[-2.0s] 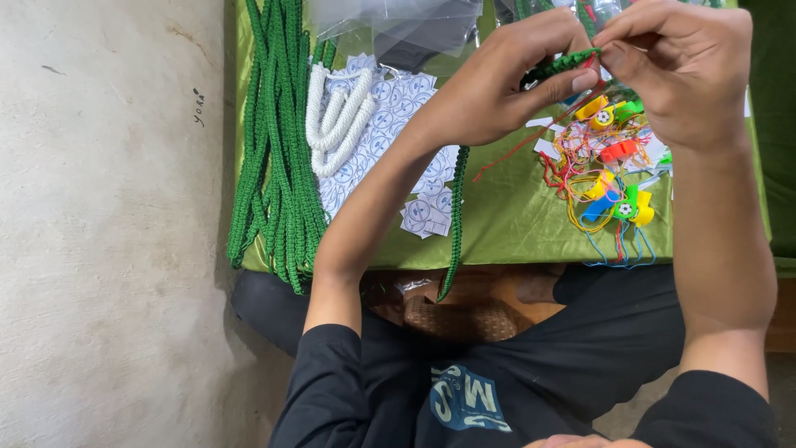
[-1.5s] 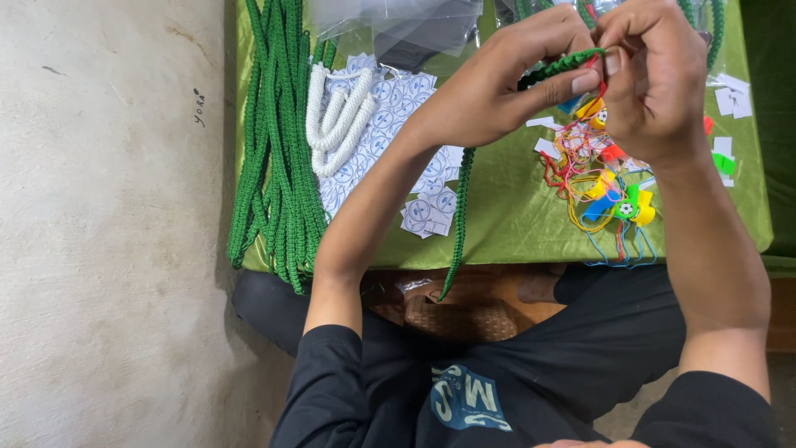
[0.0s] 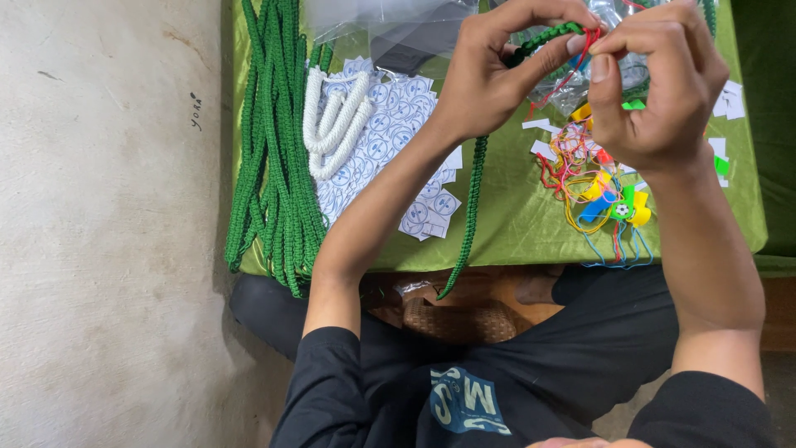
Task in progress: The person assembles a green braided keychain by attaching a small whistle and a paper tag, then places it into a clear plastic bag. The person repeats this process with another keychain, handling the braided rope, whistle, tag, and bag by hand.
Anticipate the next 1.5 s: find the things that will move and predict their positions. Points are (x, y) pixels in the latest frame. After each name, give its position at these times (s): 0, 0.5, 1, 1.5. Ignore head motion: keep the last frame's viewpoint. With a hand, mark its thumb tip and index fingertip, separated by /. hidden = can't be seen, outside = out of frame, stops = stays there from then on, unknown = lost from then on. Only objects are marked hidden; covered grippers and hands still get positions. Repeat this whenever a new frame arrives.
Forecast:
green braided rope: (529, 46) (530, 48) (529, 64) (535, 81)
blue whistle with red string: (580, 62) (579, 75) (566, 103) (571, 122)
left hand: (579, 46)/(590, 26) (581, 56)/(590, 33) (580, 83)/(582, 65) (584, 100)/(590, 80)
right hand: (603, 50)/(606, 51) (606, 37)/(616, 26) (593, 79)/(608, 64) (637, 47)/(634, 42)

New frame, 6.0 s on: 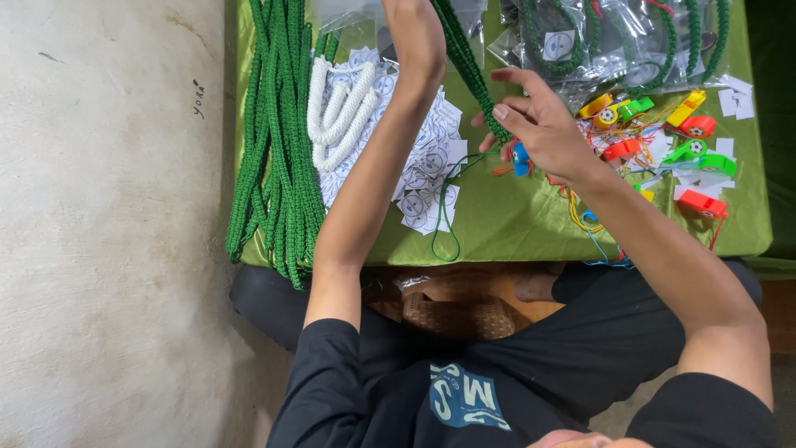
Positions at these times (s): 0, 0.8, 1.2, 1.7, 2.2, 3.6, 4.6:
green braided rope: (470, 72) (496, 122) (500, 127) (521, 137) stops
blue whistle with red string: (520, 158) (534, 203) (530, 207) stops
clear plastic bag: hidden (399, 28) (397, 26) (413, 23) (546, 60) (554, 61) (559, 61)
left hand: outside (457, 32)/(458, 10) (459, 20)/(454, 17) outside (554, 18)/outside (559, 27)/(558, 3) (560, 27)/(558, 5)
right hand: (497, 113)/(492, 73) (519, 186)/(556, 184) (514, 194)/(568, 203) (554, 73)/(565, 45) (573, 47)/(584, 27) (597, 36)/(607, 29) (607, 50)/(627, 4)

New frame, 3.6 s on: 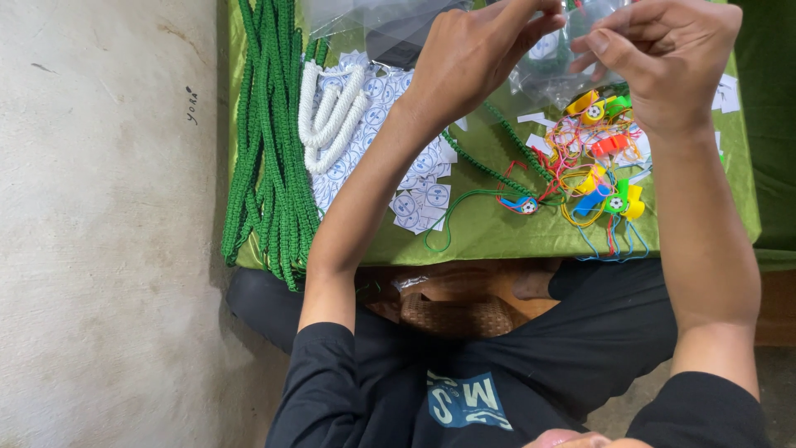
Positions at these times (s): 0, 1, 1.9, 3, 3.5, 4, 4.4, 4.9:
clear plastic bag: (547, 62) (551, 62) (551, 71) (553, 72) (552, 73) (551, 68) (545, 74) (572, 47)
left hand: (551, 29)/(549, 5) (552, 29)/(549, 7) (564, 40)/(559, 22) (564, 40)/(562, 21) (563, 39)/(559, 19) (554, 36)/(556, 12) (562, 36)/(559, 18) (521, 49)/(511, 17)
right hand: (590, 36)/(599, 30) (599, 50)/(618, 5) (604, 51)/(633, 11) (605, 48)/(620, 40) (596, 52)/(621, 41) (623, 46)/(608, 31) (590, 56)/(602, 48) outside

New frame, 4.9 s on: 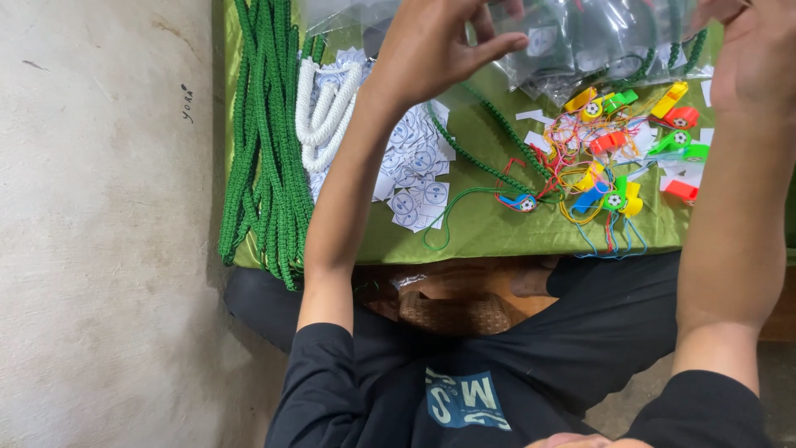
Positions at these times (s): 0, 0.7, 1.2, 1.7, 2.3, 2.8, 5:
green braided rope: (507, 129) (507, 129) (507, 129) (507, 129) (507, 129) (486, 108) (575, 13)
clear plastic bag: (572, 44) (526, 48) (473, 78) (465, 116) (471, 103) (448, 94) (490, 72)
left hand: (520, 46)/(510, 13) outside/(452, 7) (482, 48)/(489, 28) (458, 13)/outside outside outside/(462, 26) (515, 51)/(496, 30)
right hand: outside (613, 49)/outside (504, 149)/(491, 84) (488, 168)/(466, 144) (510, 157)/(473, 132) (486, 170)/(490, 122) outside

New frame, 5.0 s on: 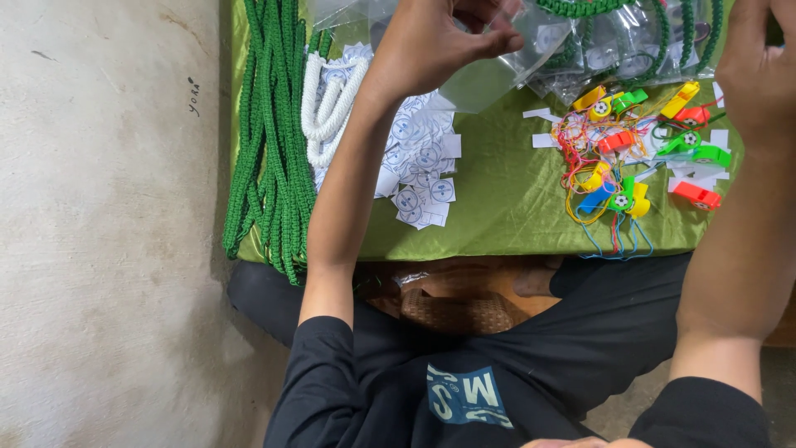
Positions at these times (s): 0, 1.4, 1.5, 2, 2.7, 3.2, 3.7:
green braided rope: (585, 9) (579, 37) (580, 48) (583, 54) (570, 65) (551, 129) (551, 135)
blue whistle with red string: hidden hidden hidden hidden (726, 10) (628, 20) (593, 75)
clear plastic bag: (498, 68) (499, 83) (499, 88) (501, 120) (505, 129) (516, 167) (518, 166)
left hand: (523, 47)/(504, 25) (532, 55)/(520, 43) (540, 57)/(536, 49) (561, 92)/(549, 90) (555, 110)/(578, 52) (581, 106)/(591, 54) (585, 108)/(594, 53)
right hand: outside (685, 4)/outside (670, 15)/(650, 0) (606, 69)/(639, 29) outside (633, 33)/outside (611, 53)/(623, 9)

